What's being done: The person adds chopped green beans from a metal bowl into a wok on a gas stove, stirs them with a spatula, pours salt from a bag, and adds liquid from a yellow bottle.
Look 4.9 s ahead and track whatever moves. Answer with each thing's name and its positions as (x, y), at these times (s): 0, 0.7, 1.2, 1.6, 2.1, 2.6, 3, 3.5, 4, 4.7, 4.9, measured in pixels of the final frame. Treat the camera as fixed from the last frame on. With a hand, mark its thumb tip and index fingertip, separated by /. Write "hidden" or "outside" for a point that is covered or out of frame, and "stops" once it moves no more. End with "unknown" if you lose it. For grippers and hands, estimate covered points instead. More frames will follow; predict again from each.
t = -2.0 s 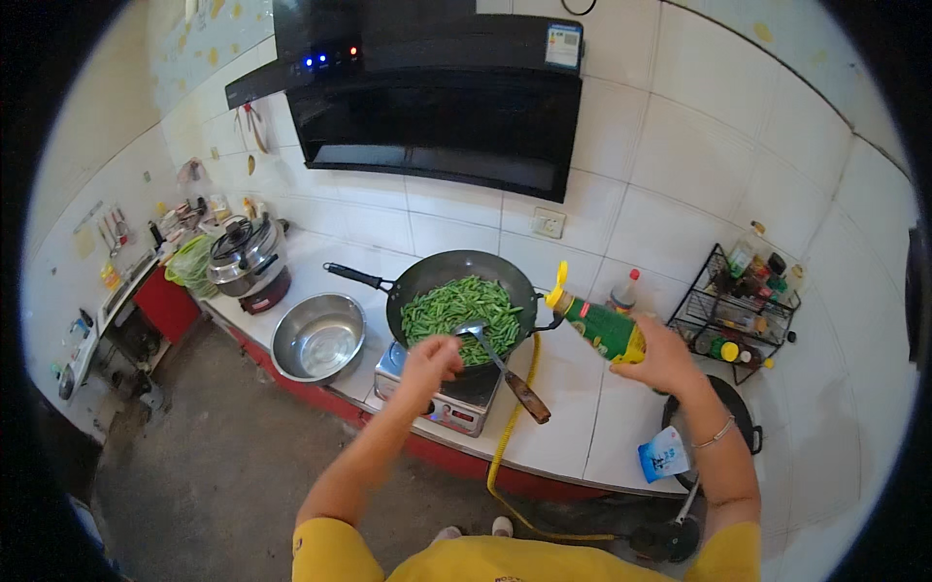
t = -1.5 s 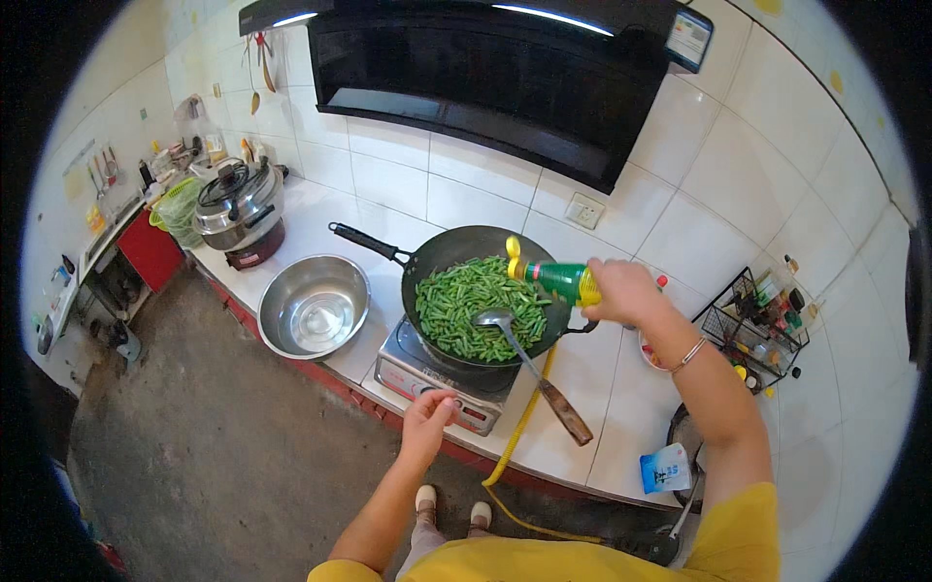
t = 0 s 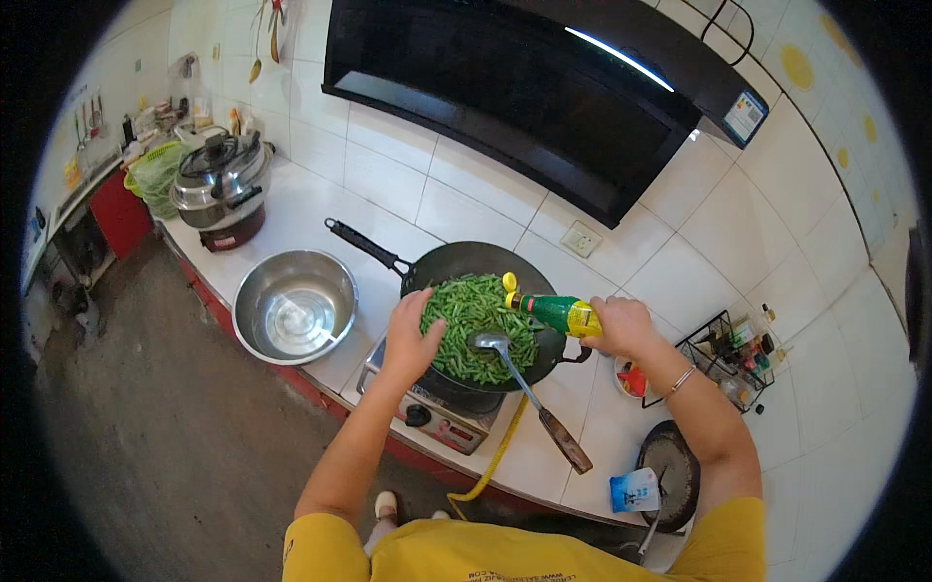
green sauce bottle with yellow cap: (558, 313) (535, 301) (552, 300) (546, 310) (532, 298) (552, 306) (556, 302) (550, 296) (558, 316) (546, 305) (554, 304)
left hand: (439, 324)/(429, 290) (421, 350)/(409, 327) (415, 331)/(402, 304) (422, 337)/(410, 311) (407, 336)/(394, 312) (410, 345)/(400, 322) (410, 347)/(399, 325) (410, 347)/(399, 325) (409, 343)/(397, 321) (406, 345)/(397, 322) (403, 336)/(393, 312)
right hand: (586, 345)/(599, 313) (566, 322)/(578, 294) (570, 332)/(588, 304) (573, 335)/(585, 306) (570, 316)/(578, 291) (586, 326)/(592, 295) (589, 322)/(596, 296) (582, 319)/(590, 289) (581, 342)/(590, 306) (575, 330)/(584, 302) (579, 332)/(591, 302)

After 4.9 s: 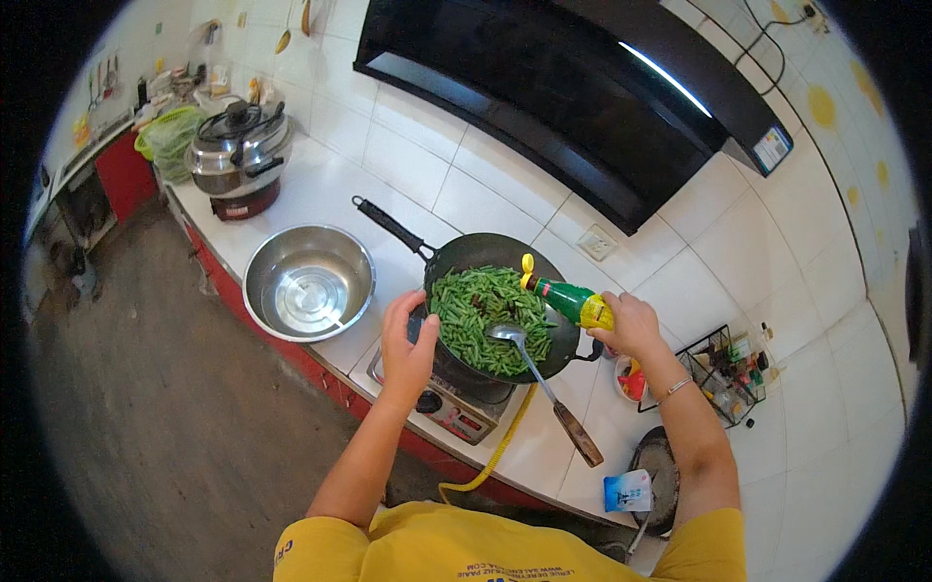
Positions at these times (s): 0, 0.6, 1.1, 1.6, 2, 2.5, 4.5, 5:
green sauce bottle with yellow cap: (572, 301) (591, 335) (574, 321) (625, 352) (746, 424) (734, 404) (725, 395) (725, 395)
metal spatula with wooden handle: (545, 388) (545, 388) (545, 388) (545, 388) (545, 388) (545, 388) (557, 366) (581, 327)
left hand: (431, 319)/(422, 293) (542, 275)/(570, 269) (511, 283)/(541, 263) (620, 328)/(656, 298) (684, 386)/(716, 361) (670, 403)/(697, 373) (406, 400)/(406, 368) (413, 404)/(412, 374)
right hand: (593, 331)/(607, 302) (599, 374)/(619, 340) (578, 366)/(597, 334) (612, 386)/(638, 360) (736, 424)/(750, 425) (728, 401)/(740, 408) (594, 426)/(581, 393) (592, 377)/(590, 351)

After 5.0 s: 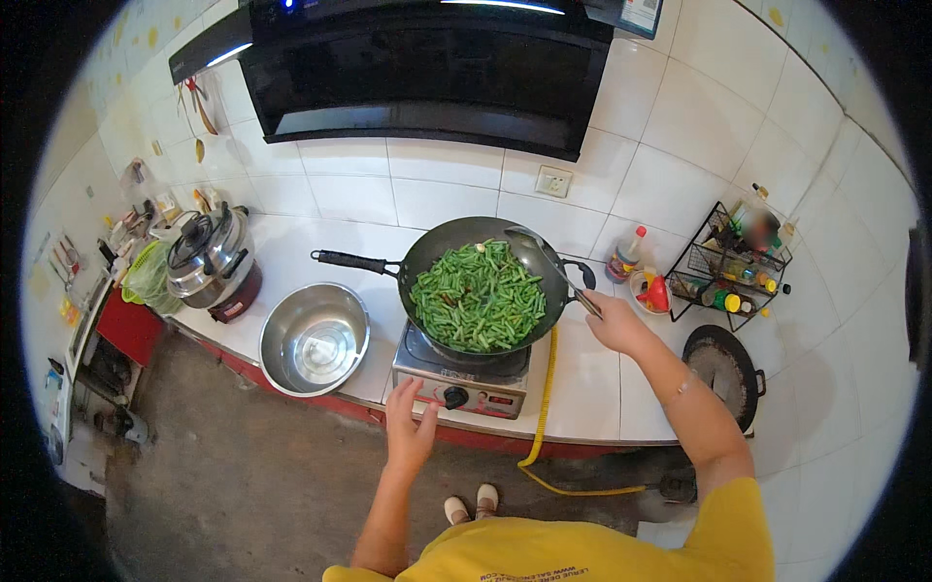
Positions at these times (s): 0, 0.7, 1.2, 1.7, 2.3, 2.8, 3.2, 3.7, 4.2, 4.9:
metal spatula with wooden handle: (561, 272) (512, 348) (534, 303) (516, 283) (529, 343) (537, 299) (441, 310) (493, 320) (516, 309) (458, 309)
left hand: (433, 407)/(420, 381) (431, 388)/(424, 358) (381, 393)/(374, 364) (375, 387)/(368, 356) (363, 291)/(363, 259) (356, 279)/(361, 254) stops
right hand: (593, 315)/(582, 290) (579, 382)/(556, 357) (550, 354)/(550, 331) (535, 328)/(534, 311) (609, 383)/(582, 361) (560, 352)/(561, 325) (489, 389)/(490, 352) (519, 398)/(532, 367) (530, 366)/(542, 339) (535, 383)/(520, 356)

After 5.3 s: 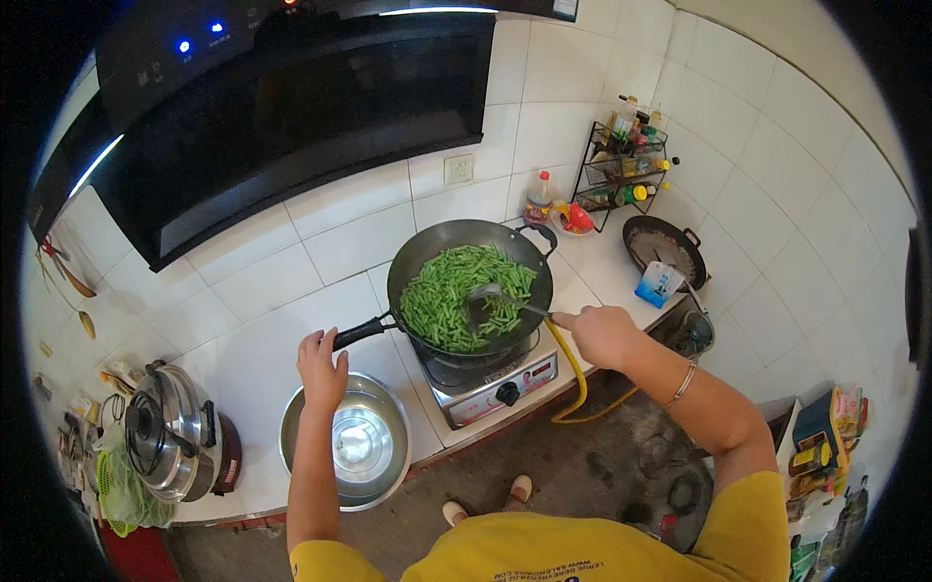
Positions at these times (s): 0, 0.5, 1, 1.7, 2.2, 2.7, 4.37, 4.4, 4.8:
metal spatula with wooden handle: (527, 307) (517, 307) (472, 290) (528, 341) (530, 303) (510, 295) (515, 277) (504, 273) (524, 306)
right hand: (585, 338)/(562, 317) (564, 338)/(547, 323) (517, 314)/(496, 298) (593, 366)/(566, 349) (553, 335)/(544, 318) (528, 317)/(517, 298) (539, 303)/(528, 284) (531, 304)/(519, 284) (603, 328)/(579, 311)

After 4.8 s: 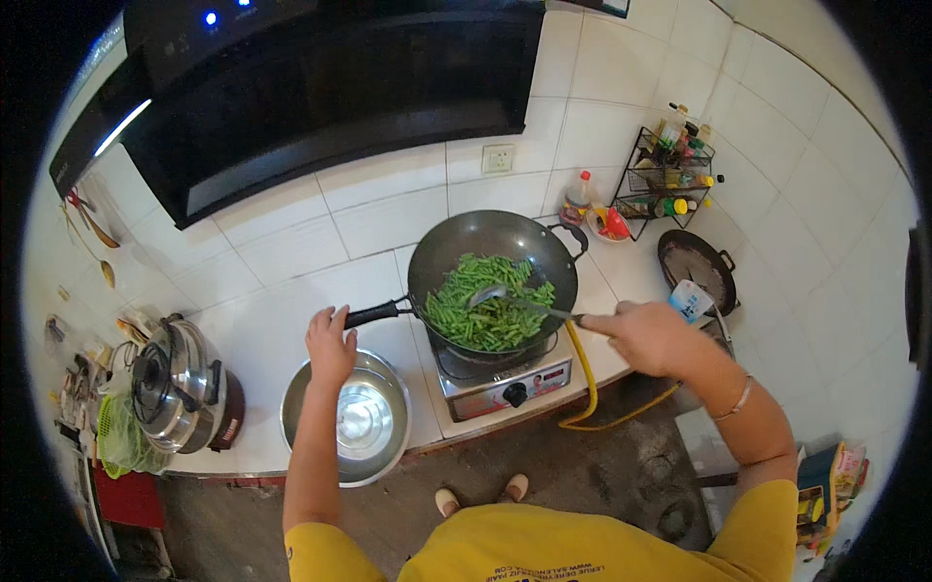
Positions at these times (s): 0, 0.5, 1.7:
right hand: (620, 344)/(597, 322) (597, 337)/(580, 321) (603, 339)/(579, 320)

